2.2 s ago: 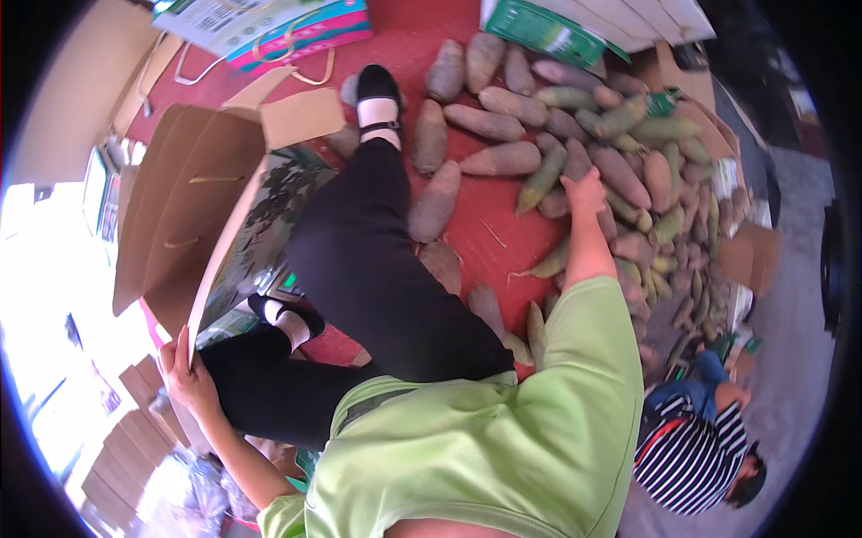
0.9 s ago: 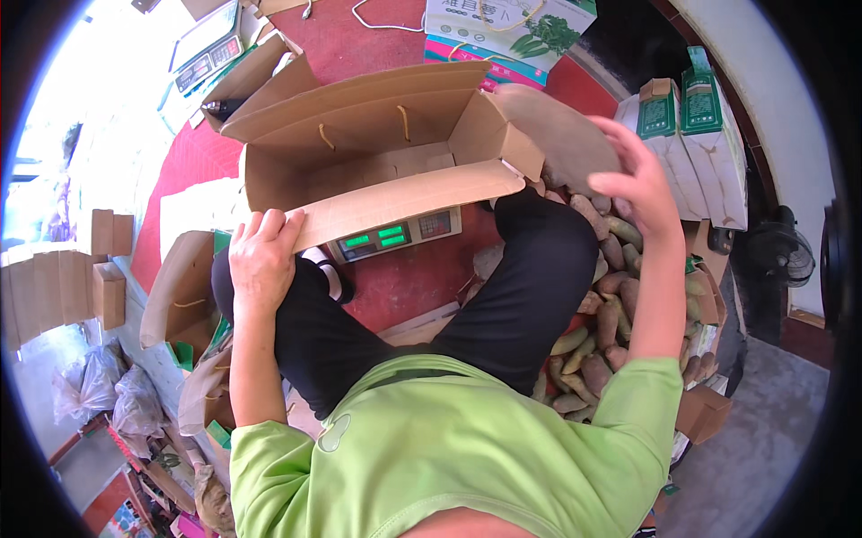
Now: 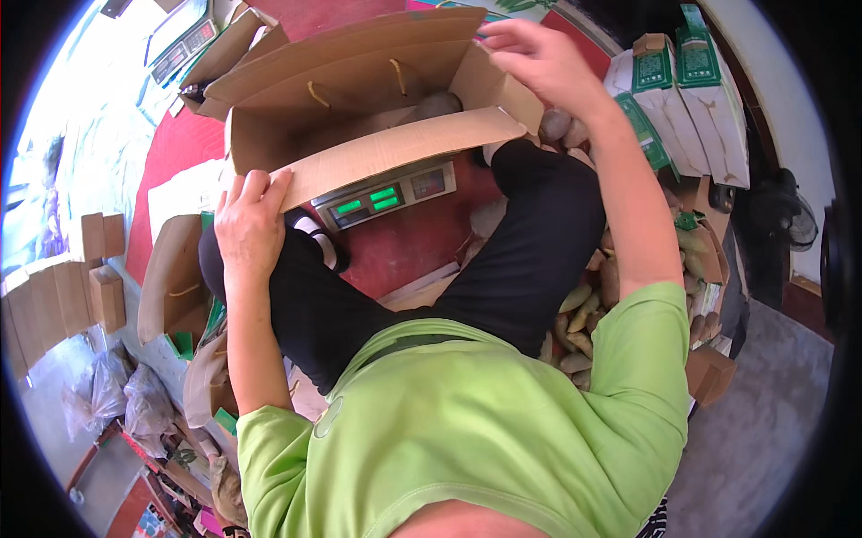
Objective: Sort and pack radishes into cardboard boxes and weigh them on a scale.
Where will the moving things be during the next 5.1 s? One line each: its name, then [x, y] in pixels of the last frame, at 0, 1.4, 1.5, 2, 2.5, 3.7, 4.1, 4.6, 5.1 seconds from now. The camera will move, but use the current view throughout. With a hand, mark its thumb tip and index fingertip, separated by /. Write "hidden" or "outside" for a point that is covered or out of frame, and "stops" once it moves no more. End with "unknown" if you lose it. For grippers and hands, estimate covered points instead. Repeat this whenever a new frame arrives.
green radish with thin root: [568, 300] [568, 300] [568, 300] [569, 295] [590, 242] [312, 136] stops
left hand: [272, 202]/[286, 173] [251, 197]/[271, 161] [248, 201]/[267, 164] [255, 201]/[272, 165] [275, 199]/[290, 168] [264, 196]/[284, 163] [265, 182]/[286, 152] [263, 192]/[282, 161] [261, 192]/[279, 161]
right hand: [497, 59]/[484, 34] [499, 300]/[509, 292] [497, 298]/[506, 291] [540, 298]/[541, 295] [629, 255]/[633, 249] [593, 120]/[584, 109] [572, 306]/[571, 304] [510, 343]/[530, 329] [513, 336]/[523, 331]

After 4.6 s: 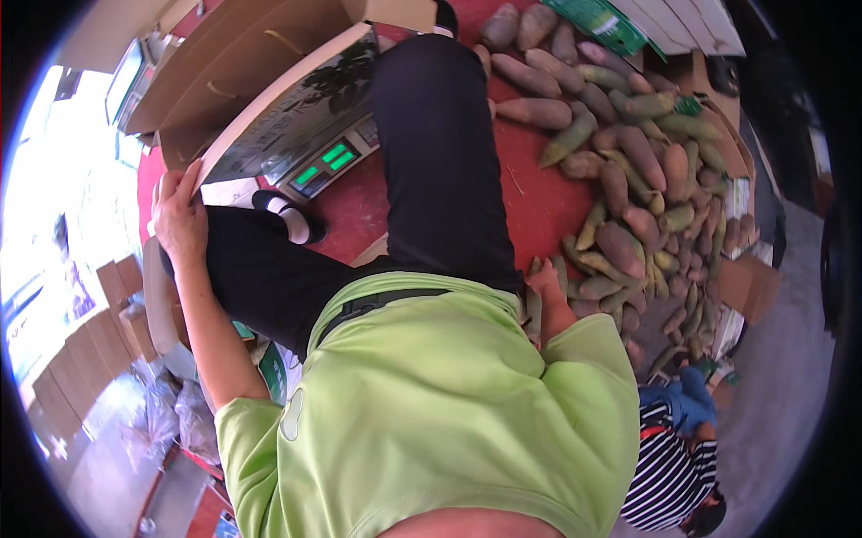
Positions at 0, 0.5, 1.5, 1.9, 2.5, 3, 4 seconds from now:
pale green radish: [558, 276] [558, 276] [549, 181] [571, 70] [190, 36] [213, 64] hidden
right hand: [524, 276]/[544, 256] [524, 267]/[535, 260] [536, 195]/[553, 177] [572, 78]/[597, 53] outside [231, 63]/[220, 44] [552, 247]/[557, 239]

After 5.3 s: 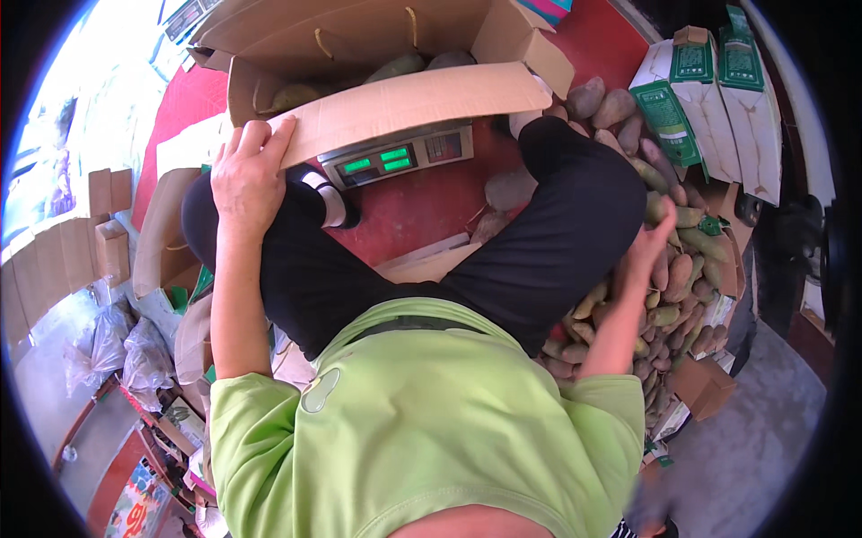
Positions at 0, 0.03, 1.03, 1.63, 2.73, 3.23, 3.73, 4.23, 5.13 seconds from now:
long green radish: [652, 207] [657, 193] [377, 62] stops
slender brown radish: [629, 278] [629, 278] [629, 278] [627, 274] [614, 258] [647, 231] [661, 50] [463, 59] [463, 59]
left hand: [273, 151]/[295, 117] [271, 153]/[292, 120] [264, 154]/[288, 114] [258, 143]/[281, 107] [260, 156]/[286, 112] [271, 153]/[293, 112] [278, 147]/[294, 112] [271, 150]/[296, 111] [249, 157]/[285, 110]
right hand: [637, 214]/[662, 202] [650, 200]/[681, 187] [639, 107]/[644, 93] [608, 282]/[617, 281] [606, 278]/[628, 259] [633, 232]/[661, 227] [693, 74]/[721, 45] [622, 58]/[627, 37] [573, 243]/[575, 243]

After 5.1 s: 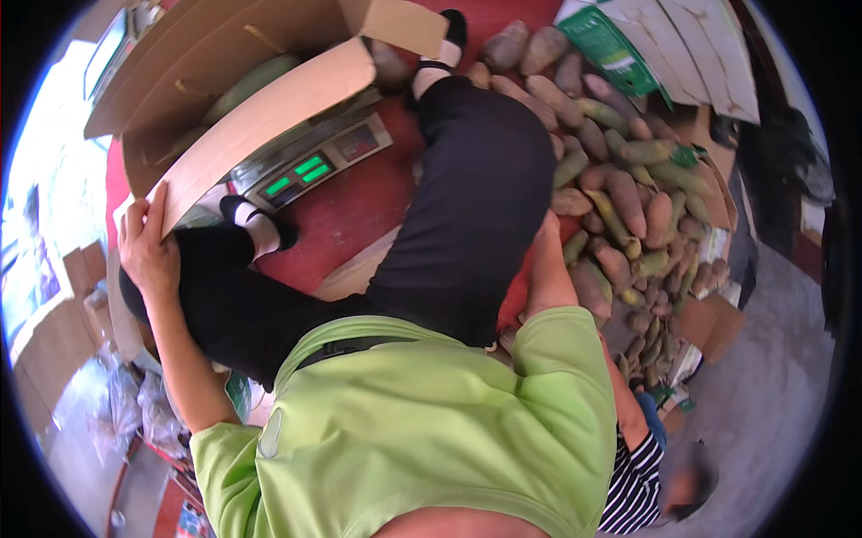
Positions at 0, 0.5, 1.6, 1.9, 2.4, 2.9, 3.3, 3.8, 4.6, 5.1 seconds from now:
tapered green radish: [570, 167] hidden hidden [586, 133] outside [293, 72] stops
left hand: [153, 233]/[162, 182] [155, 231]/[160, 183] [164, 225]/[165, 180] [165, 225]/[164, 183] [168, 222]/[166, 184] [164, 224]/[164, 188] [162, 220]/[161, 182] [159, 228]/[162, 185] [157, 230]/[160, 186] [166, 225]/[164, 187]
right hand: [531, 200]/[534, 199] [518, 168]/[518, 168] [544, 155]/[541, 152] [578, 169]/[582, 164] outside outside [574, 176]/[578, 171] [568, 199]/[568, 210] unknown

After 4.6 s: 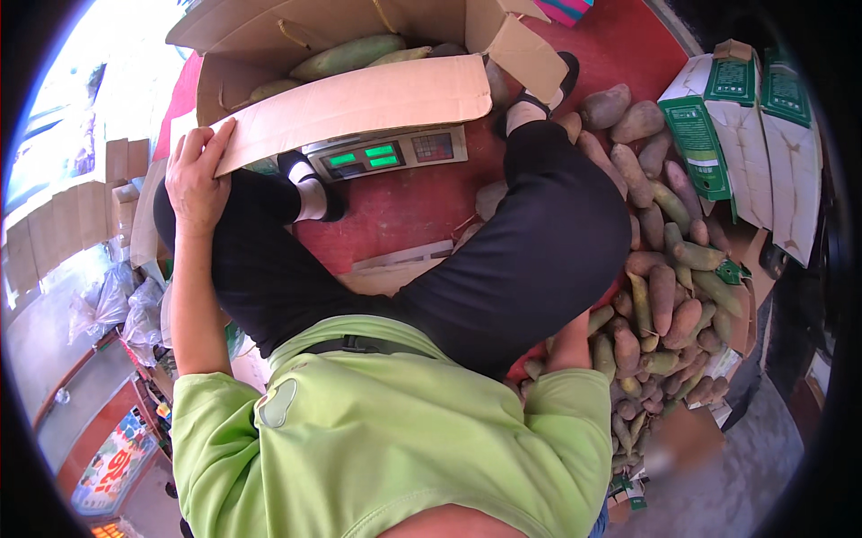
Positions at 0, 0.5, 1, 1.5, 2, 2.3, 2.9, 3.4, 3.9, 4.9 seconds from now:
rough tan radish: hidden hidden hidden [671, 204] outside [411, 35] stops
thick purple-brown radish: [574, 362] [574, 362] [574, 362] [574, 362] [574, 362] [574, 362] [574, 362] [578, 361] [575, 367] [602, 312]
left hand: [214, 159]/[231, 119] [224, 158]/[235, 122] [235, 159]/[235, 125] [238, 165]/[238, 139] [240, 165]/[236, 144] [231, 165]/[232, 142] [234, 137]/[234, 112] [211, 144]/[207, 121] [217, 139]/[215, 115] [225, 145]/[214, 121]

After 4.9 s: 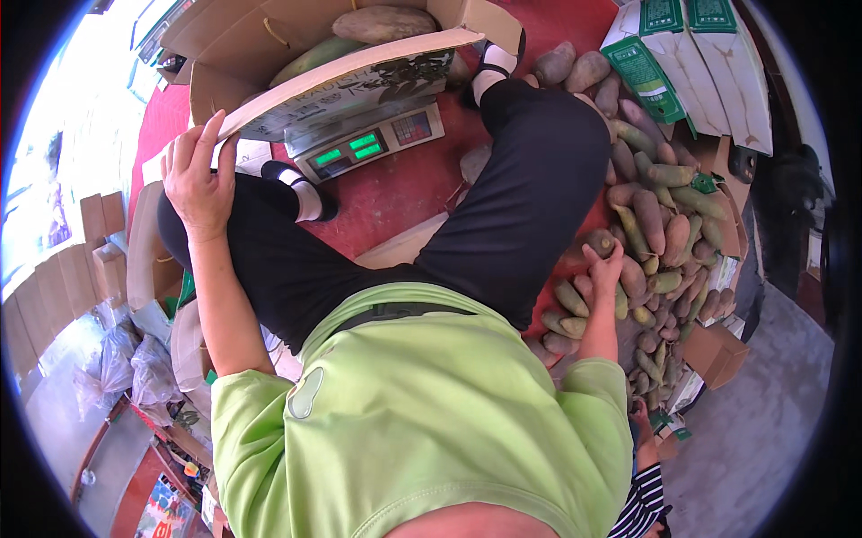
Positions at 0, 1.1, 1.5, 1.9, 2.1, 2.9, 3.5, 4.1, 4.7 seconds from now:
thick purple-brown radish: [599, 245] outside [308, 59] [308, 59] [308, 59] [308, 59] [300, 72] outside hidden
left hand: [232, 136]/[222, 111] [242, 141]/[232, 119] [241, 139]/[231, 117] [236, 141]/[224, 121] [237, 140]/[228, 120] [245, 140]/[231, 119] [253, 157]/[234, 128] [240, 144]/[218, 120] [229, 142]/[214, 120]
right hand: [586, 246]/[609, 236] outside outside outside outside [354, 30]/[330, 2] [337, 59]/[313, 46] [617, 25]/[624, 25] [569, 215]/[560, 214]

